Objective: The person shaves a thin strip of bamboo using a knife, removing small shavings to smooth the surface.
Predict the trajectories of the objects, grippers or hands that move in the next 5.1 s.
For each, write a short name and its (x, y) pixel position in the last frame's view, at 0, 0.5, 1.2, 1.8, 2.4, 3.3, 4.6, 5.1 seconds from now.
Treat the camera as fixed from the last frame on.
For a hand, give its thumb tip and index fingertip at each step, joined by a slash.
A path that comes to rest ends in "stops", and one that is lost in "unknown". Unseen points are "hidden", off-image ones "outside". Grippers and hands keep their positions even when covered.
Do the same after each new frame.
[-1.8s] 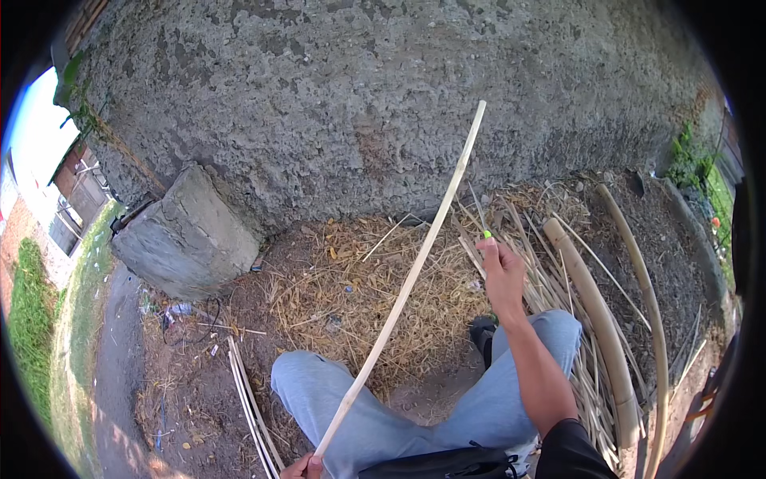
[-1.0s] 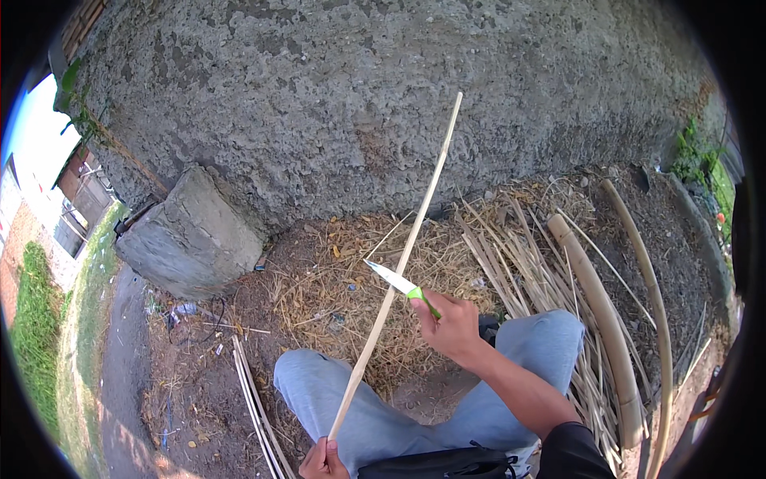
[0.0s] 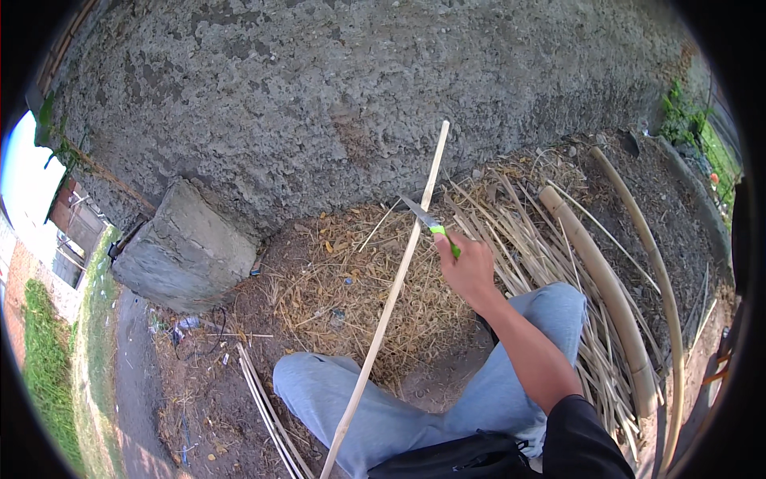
long thin bamboo strip: (387, 314) (372, 311) (368, 321) (373, 334) (328, 298) (371, 310) (392, 327) (395, 322)
knife with green handle: (433, 225) (391, 301) (390, 279) (402, 263) (408, 272) (389, 297) (472, 211) (438, 228)
left hand: outside (323, 476)/(327, 478) outside outside outside (338, 471)/outside outside outside
right hand: (435, 244)/(439, 246) (399, 315)/(405, 304) (400, 291)/(408, 287) (413, 267)/(421, 267) (415, 285)/(415, 284) (399, 306)/(405, 299) (456, 219)/(454, 233) (417, 258)/(418, 260)

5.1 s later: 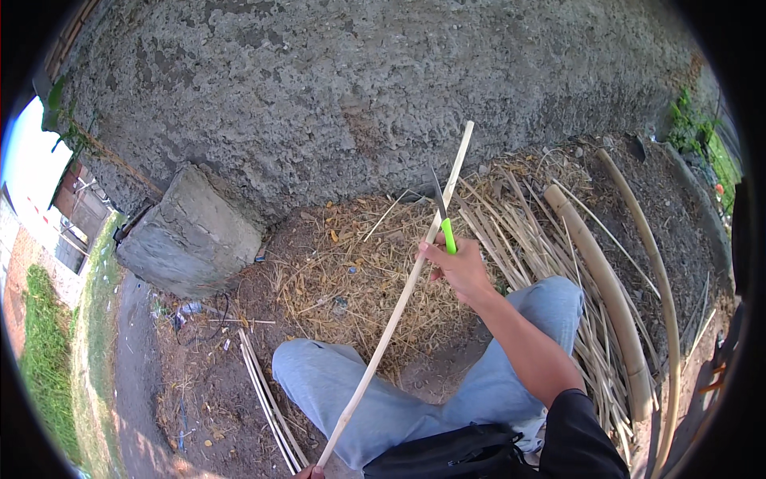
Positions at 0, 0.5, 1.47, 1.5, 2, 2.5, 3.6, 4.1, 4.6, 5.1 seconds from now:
long thin bamboo strip: (399, 309) (397, 298) (350, 370) (349, 372) (355, 391) (327, 355) (325, 58) (315, 78) (361, 80) (404, 74)
knife with green handle: (444, 218) (458, 219) (404, 278) (404, 280) (454, 235) (406, 293) (482, 225) (476, 225) (488, 222) (483, 230)
left hand: (316, 468)/(320, 474) (318, 400)/(282, 379) (336, 410)/(337, 404) (336, 412)/(337, 406) (334, 436)/(337, 436) (273, 409)/(272, 403) (437, 219)/(447, 207) (429, 231)/(433, 227) (337, 229)/(340, 239) (449, 234)/(451, 211)
right hand: (423, 245)/(423, 248) (430, 244)/(428, 250) (415, 292)/(418, 275) (414, 292)/(418, 275) (443, 240)/(449, 244) (418, 285)/(404, 265) (450, 234)/(454, 237) (441, 240)/(442, 237) (455, 246)/(448, 232) (457, 241)/(448, 233)

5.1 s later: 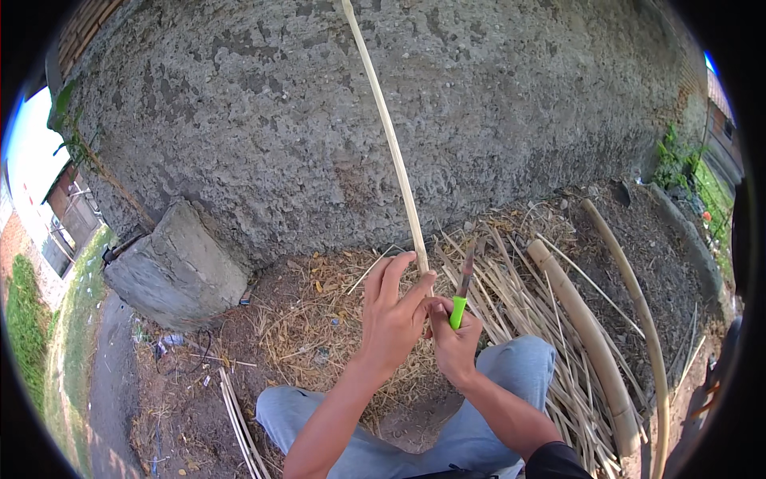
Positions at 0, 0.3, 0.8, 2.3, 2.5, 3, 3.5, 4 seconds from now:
long thin bamboo strip: (393, 144) (412, 145) (402, 171) (355, 205) (355, 205) (384, 207) (491, 229) (500, 212)
knife with green handle: (461, 296) (469, 290) (440, 307) (402, 339) (404, 339) (417, 306) (463, 284) (463, 292)
left hand: (426, 302)/(429, 281) (423, 312)/(424, 308) (334, 344)/(307, 325) (339, 390)/(328, 379) (338, 389)/(328, 379) (348, 399)/(336, 390) (371, 380)/(361, 368) (386, 357)/(386, 356)
right hand: (435, 306)/(426, 298) (449, 300)/(436, 295) (419, 313)/(404, 317) (384, 349)/(386, 354) (385, 348)/(387, 354) (390, 329)/(385, 315) (425, 303)/(425, 294) (426, 308)/(428, 298)

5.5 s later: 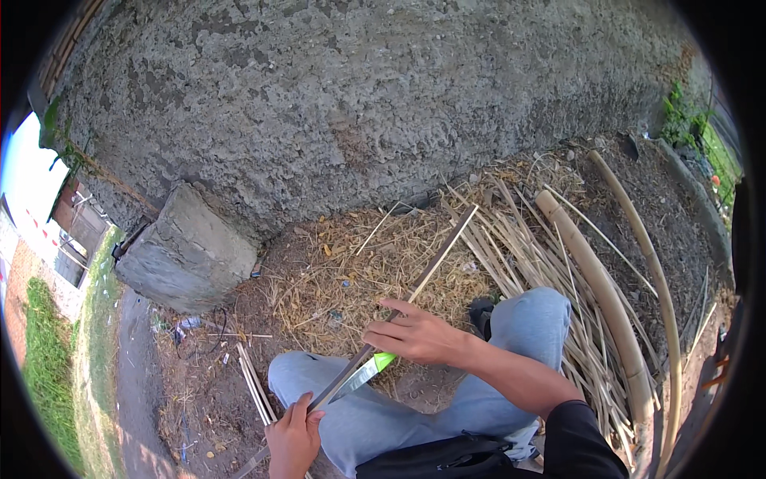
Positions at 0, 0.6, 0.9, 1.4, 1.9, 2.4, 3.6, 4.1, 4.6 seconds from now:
long thin bamboo strip: (354, 363) (355, 373) (356, 374) (356, 382) (366, 396) (358, 393) (361, 416) (348, 408) (350, 380)
knife with green handle: (373, 365) (384, 301) (381, 305) (378, 307) (413, 248) (382, 307) (410, 260) (415, 271) (382, 323)
left hand: (320, 418)/(306, 406) (333, 424)/(333, 418) (335, 425)/(338, 430) (340, 429)/(345, 435) (343, 444)/(345, 455) (341, 446)/(344, 455) (340, 471)/(345, 474) (336, 451)/(336, 458) (340, 443)/(342, 448)
right hand: (389, 341)/(371, 333) (394, 310)/(396, 297) (387, 313)/(393, 301) (384, 315)/(390, 303) (413, 262)/(419, 259) (390, 314)/(395, 302) (415, 263)/(422, 258) (419, 274)/(412, 288) (388, 331)/(390, 320)

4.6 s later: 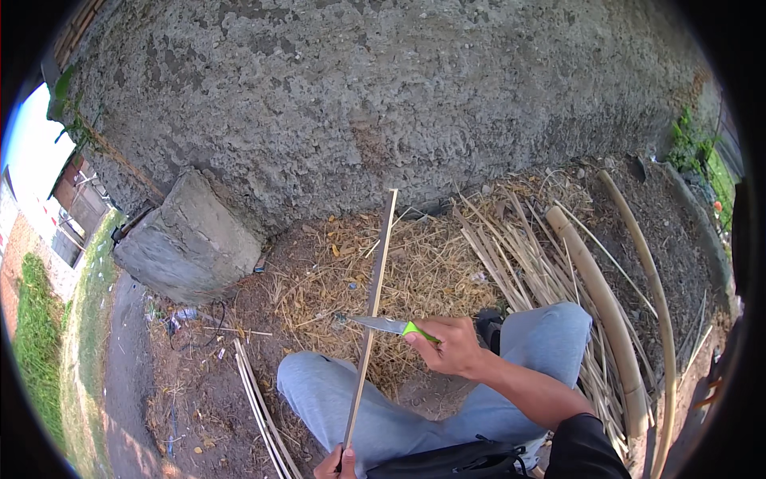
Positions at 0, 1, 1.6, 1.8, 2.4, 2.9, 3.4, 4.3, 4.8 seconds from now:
long thin bamboo strip: (360, 386) (374, 413) (334, 412) (333, 390) (362, 387) (361, 391) (425, 402) (314, 396) (336, 392)
knife with green handle: (403, 328) (439, 269) (453, 245) (453, 274) (396, 326) (393, 325) (456, 246) (433, 278) (392, 331)
left hand: (347, 450)/(348, 455) (354, 477)/outside (324, 468)/(336, 478) (327, 456)/(342, 469) (348, 447)/(362, 464) (351, 458)/(361, 473) outside (296, 442)/(293, 440) (318, 448)/(325, 452)
right hand: (409, 336)/(411, 325) (438, 281)/(446, 276) (462, 265)/(471, 262) (458, 281)/(470, 283) (403, 333)/(406, 329) (402, 327)/(409, 318) (457, 254)/(465, 257) (435, 292)/(445, 287) (399, 339)/(402, 327)

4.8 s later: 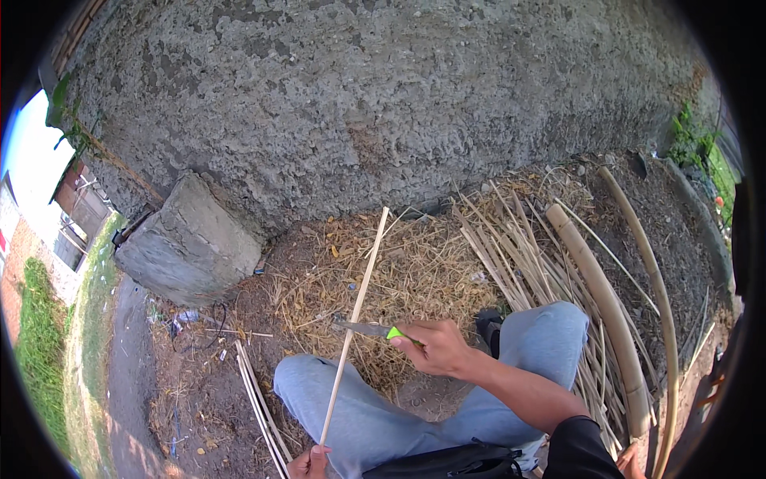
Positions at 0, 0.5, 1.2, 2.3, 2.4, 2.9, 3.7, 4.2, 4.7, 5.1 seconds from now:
long thin bamboo strip: (334, 393) (347, 391) (361, 404) (342, 419) (341, 424) (329, 421) (330, 421) (340, 431) (345, 435) (344, 426)
knife with green handle: (388, 333) (384, 337) (397, 314) (385, 341) (405, 283) (393, 310) (380, 346) (424, 265) (431, 257) (391, 347)
left hand: (316, 448)/(324, 453) (335, 451)/(341, 458) (342, 458)/(347, 467) (331, 469)/(340, 475) (328, 471)/(337, 477) (318, 473)/outside (316, 472)/(319, 477) outside outside (318, 472)/(317, 477)
right hand: (395, 341)/(398, 329) (388, 347)/(396, 331) (398, 328)/(404, 318) (395, 335)/(403, 325) (411, 296)/(421, 294) (402, 316)/(411, 311) (390, 349)/(394, 337) (427, 279)/(432, 269) (429, 274)/(436, 276) (392, 356)/(395, 330)

